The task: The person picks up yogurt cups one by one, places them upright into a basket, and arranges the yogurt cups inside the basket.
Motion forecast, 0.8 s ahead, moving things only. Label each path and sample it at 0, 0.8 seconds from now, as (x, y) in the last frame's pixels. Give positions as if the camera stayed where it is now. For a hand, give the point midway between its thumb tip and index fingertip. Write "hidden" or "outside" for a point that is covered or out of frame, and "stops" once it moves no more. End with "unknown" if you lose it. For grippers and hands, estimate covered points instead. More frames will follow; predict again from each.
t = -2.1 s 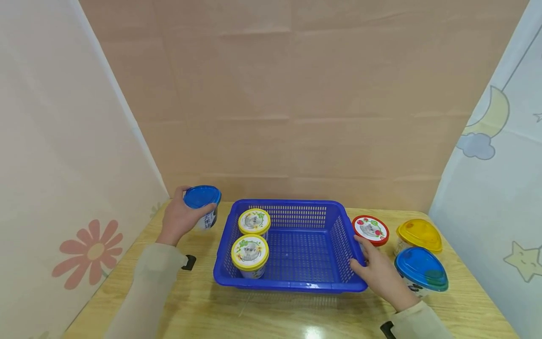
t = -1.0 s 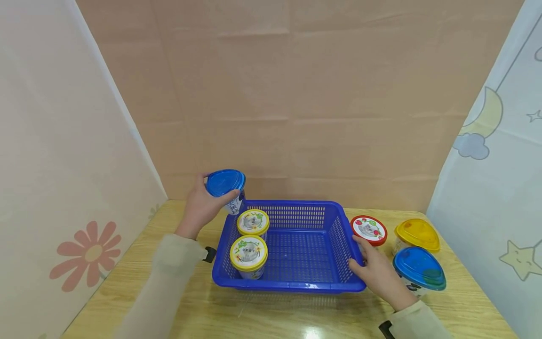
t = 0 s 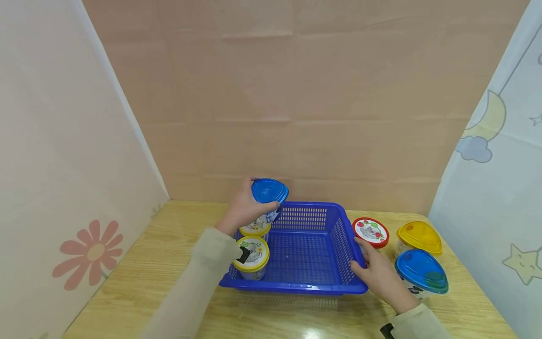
blue-lidded triangular yogurt cup: (269, 200) (286, 215)
left hand: (271, 191) (289, 207)

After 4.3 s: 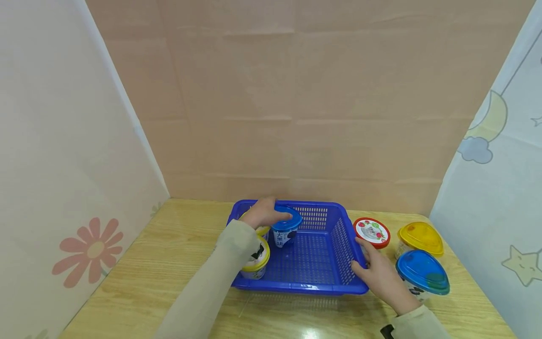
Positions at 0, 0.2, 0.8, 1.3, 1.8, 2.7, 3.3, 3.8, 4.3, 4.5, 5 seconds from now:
blue-lidded triangular yogurt cup: (421, 277) (421, 277) (421, 277) (421, 277) (421, 277) (421, 277) (421, 277) (415, 279) (411, 277) stops
left hand: (288, 207) (286, 203) (241, 215) (233, 229) stops
right hand: (360, 254) (360, 254) (360, 253) (360, 254) (360, 254) (402, 243) (440, 274) (434, 281) (428, 274) (426, 273) (423, 272)

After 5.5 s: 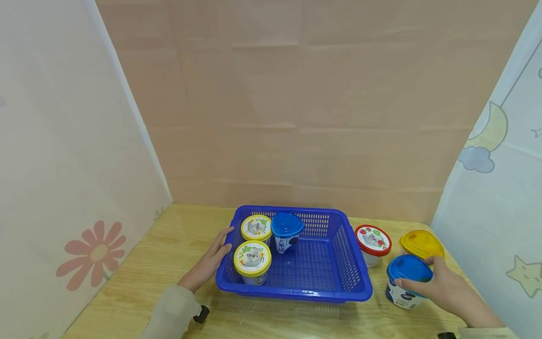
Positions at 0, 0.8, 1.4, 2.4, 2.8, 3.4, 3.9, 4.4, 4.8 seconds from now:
blue-lidded triangular yogurt cup: (408, 281) (405, 276) (407, 273) (405, 248) (389, 236) (342, 230) (317, 238) (304, 250) (296, 257)
right hand: (423, 278) (418, 273) (421, 269) (422, 242) (400, 230) (348, 228) (322, 235) (308, 244) (299, 253)

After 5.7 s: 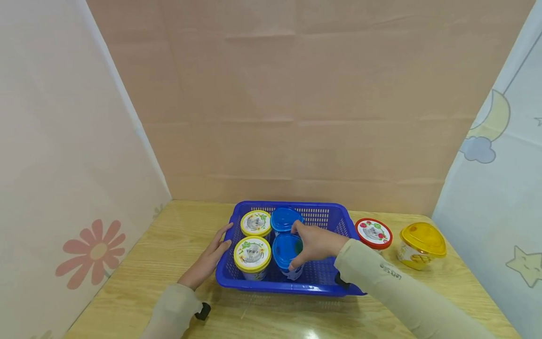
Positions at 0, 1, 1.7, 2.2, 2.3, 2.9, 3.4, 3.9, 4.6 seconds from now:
right hand: (293, 253) (290, 252) (288, 253) (288, 252) (289, 250) (325, 233) (370, 227) (382, 233) (382, 236)

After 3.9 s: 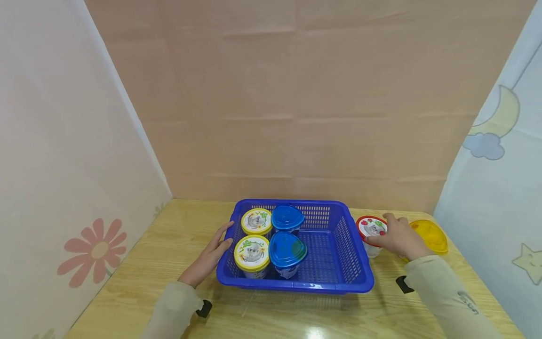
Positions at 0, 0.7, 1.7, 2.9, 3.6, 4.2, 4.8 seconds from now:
red-rimmed round yogurt cup: (373, 235) (371, 235) (373, 233) (377, 212) (369, 199) (349, 203) (330, 214)
right hand: (383, 231) (384, 234) (384, 235) (389, 214) (378, 199) (356, 204) (337, 215)

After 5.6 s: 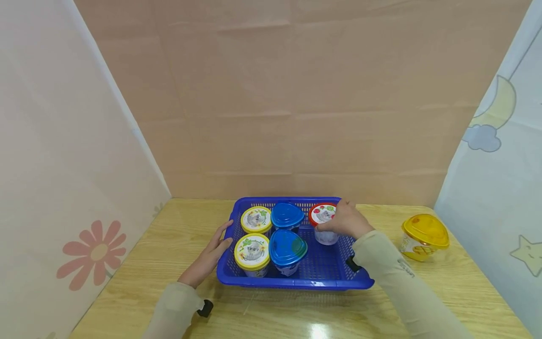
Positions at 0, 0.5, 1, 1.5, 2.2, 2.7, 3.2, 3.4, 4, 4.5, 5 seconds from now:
yellow-lidded triangular yogurt cup: (423, 237) (423, 237) (423, 237) (423, 237) (423, 237) (423, 237) (423, 237) (423, 237) (421, 238) (420, 238) (412, 237)
right hand: (334, 219) (331, 228) (329, 233) (329, 231) (338, 222) (376, 215) (419, 217) (432, 226) (438, 231) (439, 232) (431, 228)

